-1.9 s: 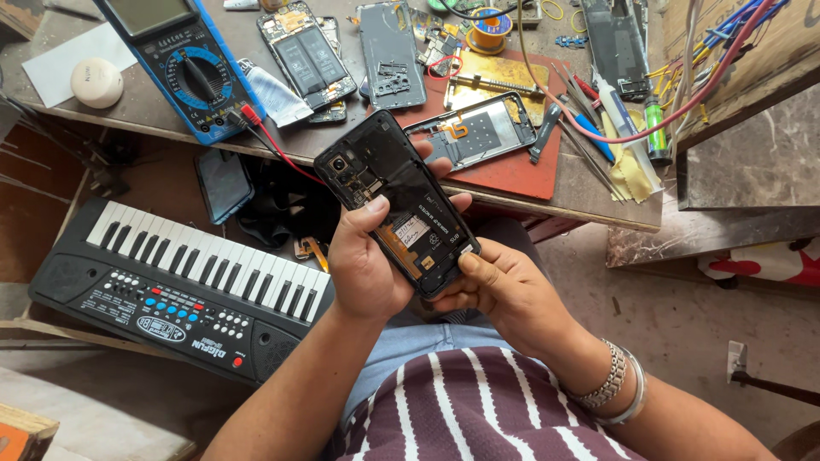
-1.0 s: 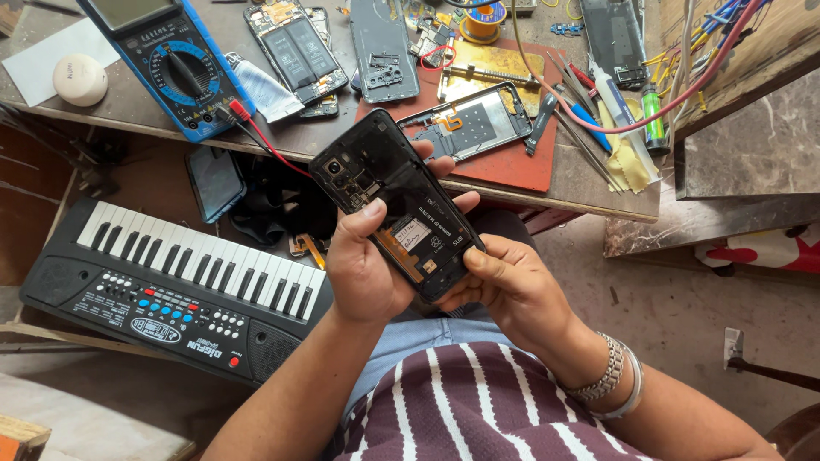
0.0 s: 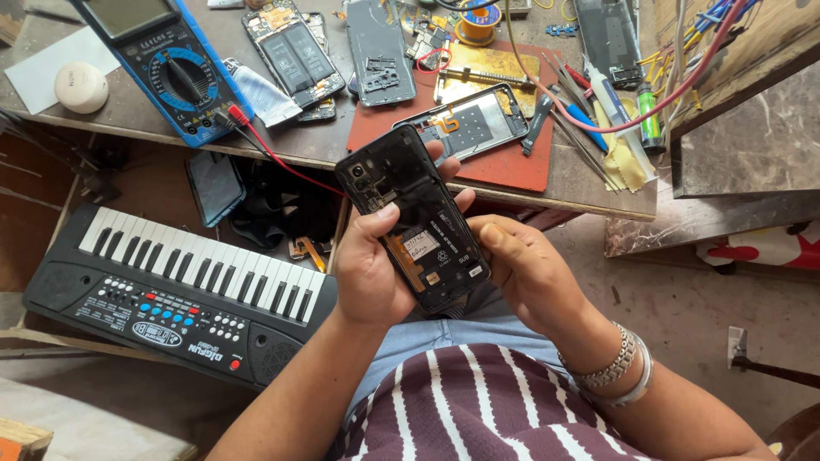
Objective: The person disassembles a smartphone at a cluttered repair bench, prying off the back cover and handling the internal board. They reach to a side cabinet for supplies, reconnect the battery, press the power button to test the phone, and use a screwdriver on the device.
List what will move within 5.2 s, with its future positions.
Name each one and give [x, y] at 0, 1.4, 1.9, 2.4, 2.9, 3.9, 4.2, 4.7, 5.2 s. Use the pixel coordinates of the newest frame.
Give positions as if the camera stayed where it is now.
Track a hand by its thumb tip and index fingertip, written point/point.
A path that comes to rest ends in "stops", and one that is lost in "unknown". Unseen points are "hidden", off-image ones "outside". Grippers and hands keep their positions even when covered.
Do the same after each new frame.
black Redmi smartphone with no back cover: [413, 218] [453, 257] [466, 261] [459, 263] [465, 238] [475, 232] [472, 232] [470, 228] [463, 226]
left hand: [393, 209]/[414, 142] [439, 246]/[464, 204] [435, 220]/[447, 214] [423, 193]/[441, 215] [422, 210]/[463, 221] [440, 228]/[474, 232] [438, 228]/[468, 233] [430, 225]/[466, 227] [419, 221]/[456, 222]
right hand: [490, 233]/[454, 236] [493, 187]/[478, 190] [483, 190]/[475, 205] [473, 198]/[466, 208] [513, 169]/[480, 179] [501, 202]/[485, 185] [502, 202]/[483, 189] [509, 199]/[481, 188] [515, 197]/[481, 195]

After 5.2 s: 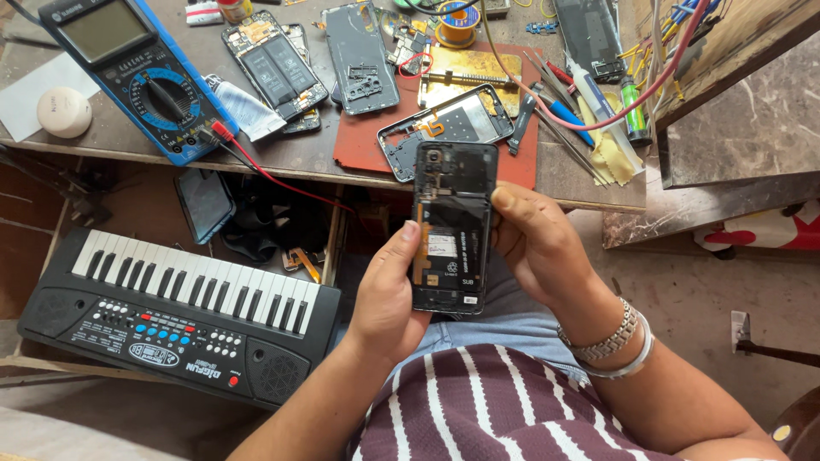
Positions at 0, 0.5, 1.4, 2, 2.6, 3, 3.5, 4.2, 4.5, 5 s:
black Redmi smartphone with no back cover: [452, 227] [449, 221] [438, 206] [402, 206] [385, 201] [387, 205] [407, 205] [418, 218] [429, 219] [464, 203]
left hand: [409, 224]/[445, 223] [402, 218]/[442, 213] [385, 214]/[431, 193] [393, 206]/[384, 172] [395, 202]/[366, 164] [410, 206]/[372, 167] [419, 215]/[391, 184] [419, 222]/[412, 196] [430, 226]/[419, 195] [429, 230]/[424, 211]
right hand: [503, 194]/[468, 195] [493, 211]/[467, 211] [485, 222]/[449, 214] [465, 214]/[448, 221] [453, 226]/[442, 193] [442, 225]/[434, 189] [434, 224]/[438, 174] [436, 205]/[438, 179] [438, 204]/[442, 157] [524, 177]/[519, 147]

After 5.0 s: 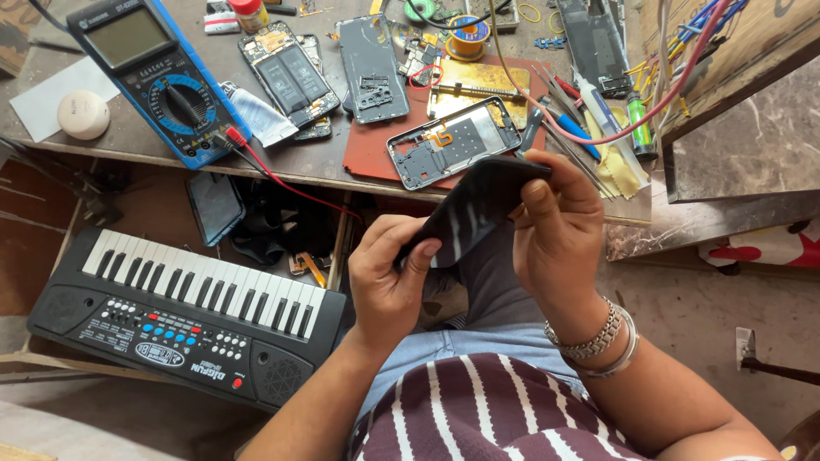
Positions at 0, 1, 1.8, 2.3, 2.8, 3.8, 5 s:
black Redmi smartphone with no back cover: [471, 211] [457, 215] [456, 191] [441, 245] [430, 213] [562, 132] [557, 125]
left hand: [436, 237]/[433, 219] [410, 234]/[396, 214] [441, 278]/[453, 259] [401, 209]/[394, 166] [416, 179]/[395, 151] [411, 199]/[415, 205] [433, 226]/[433, 232]
right hand: [532, 188]/[527, 158] [490, 209]/[503, 186] [485, 203]/[458, 176] [468, 217]/[419, 233] [460, 194]/[409, 219] [612, 138]/[523, 121] [610, 126]/[522, 122]

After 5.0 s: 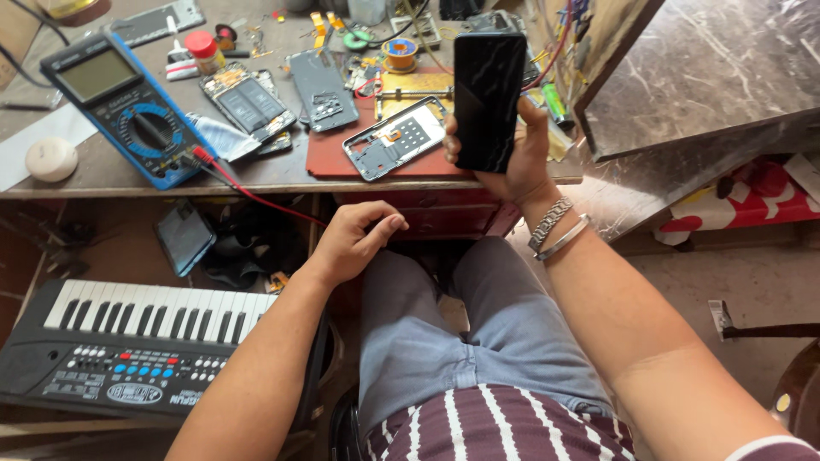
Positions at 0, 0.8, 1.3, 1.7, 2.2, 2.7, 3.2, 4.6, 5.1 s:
black Redmi smartphone with no back cover: [487, 102] [457, 132] [409, 154] [443, 103] [428, 125] [408, 148] [412, 145] [408, 152] [408, 157]
left hand: [399, 219]/[401, 227] [405, 183]/[401, 170] [447, 241]/[393, 149] [475, 276]/[434, 170] [412, 205]/[404, 185] [401, 200]/[392, 181] [406, 206]/[394, 184] stops
right hand: [528, 94]/[458, 108] [524, 106]/[424, 138] [469, 136]/[390, 142] [503, 92]/[404, 115] [481, 109]/[393, 131] [454, 137]/[379, 158] [456, 135]/[385, 155] [449, 142]/[382, 165] [451, 144]/[383, 167]

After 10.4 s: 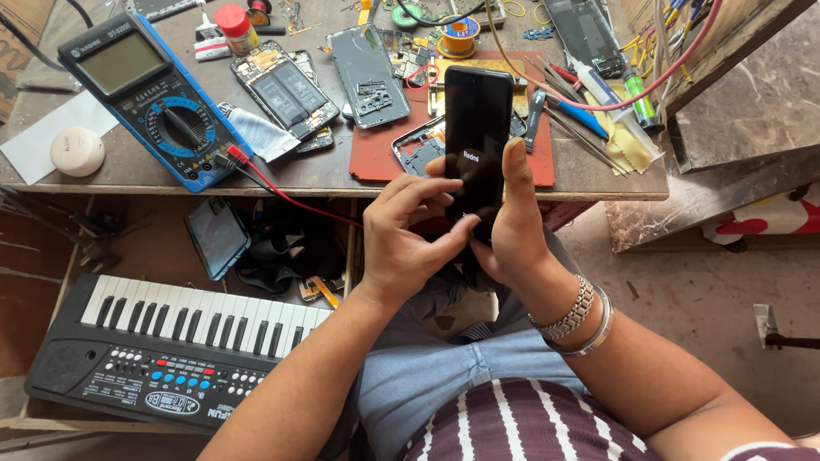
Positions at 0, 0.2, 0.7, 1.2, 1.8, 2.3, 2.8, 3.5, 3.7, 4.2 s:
black Redmi smartphone with no back cover: [475, 155] [472, 156] [470, 156] [471, 158] [471, 161] [480, 151] [520, 128] [447, 181] [409, 171] [430, 172]
left hand: [469, 217]/[456, 183] [468, 217]/[454, 183] [467, 216]/[454, 181] [469, 218]/[455, 182] [468, 216]/[456, 183] [448, 207]/[451, 178] [513, 275]/[512, 209] [429, 218]/[426, 147] [389, 202]/[425, 157] [371, 190]/[439, 139]
right hand: [526, 143]/[440, 168] [523, 146]/[439, 169] [522, 144]/[438, 170] [523, 147]/[437, 172] [522, 148]/[437, 173] [542, 135]/[446, 154] [596, 113]/[477, 127] [466, 152]/[443, 141] [433, 200]/[438, 146] [528, 220]/[529, 202]

